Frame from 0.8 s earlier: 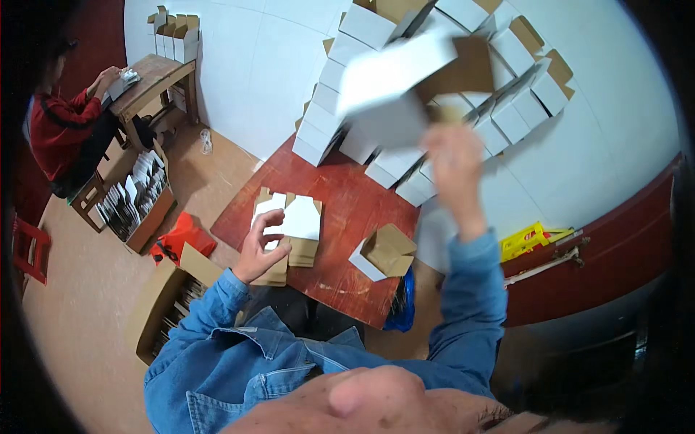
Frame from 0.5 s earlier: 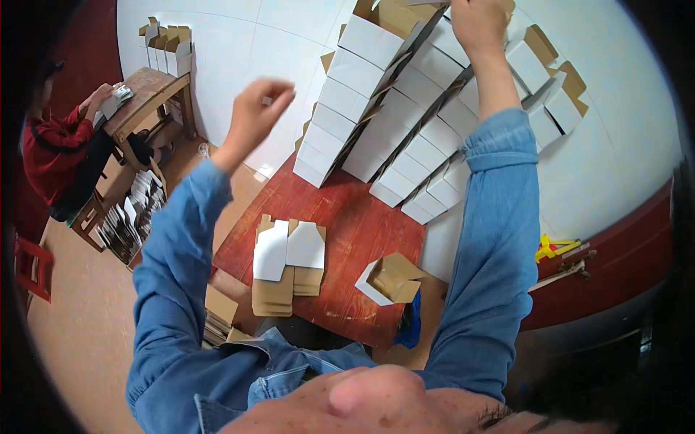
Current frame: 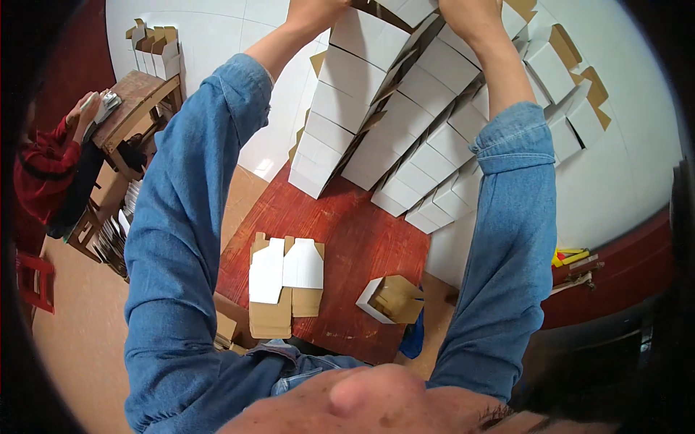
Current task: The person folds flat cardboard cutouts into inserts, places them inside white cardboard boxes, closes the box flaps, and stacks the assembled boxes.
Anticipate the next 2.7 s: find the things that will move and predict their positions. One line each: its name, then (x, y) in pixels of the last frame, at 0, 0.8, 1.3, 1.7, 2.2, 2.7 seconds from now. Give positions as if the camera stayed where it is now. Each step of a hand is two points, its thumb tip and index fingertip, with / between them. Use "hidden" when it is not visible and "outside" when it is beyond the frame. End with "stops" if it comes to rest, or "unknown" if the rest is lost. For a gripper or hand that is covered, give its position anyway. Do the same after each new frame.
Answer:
left hand: outside (326, 20)/(327, 26) (265, 324)/(278, 308) (300, 362)/(308, 351) (335, 395)/(338, 386) (304, 398)/(301, 391)
right hand: outside/(449, 1) outside (402, 290)/(399, 277) outside/(443, 421) outside outside

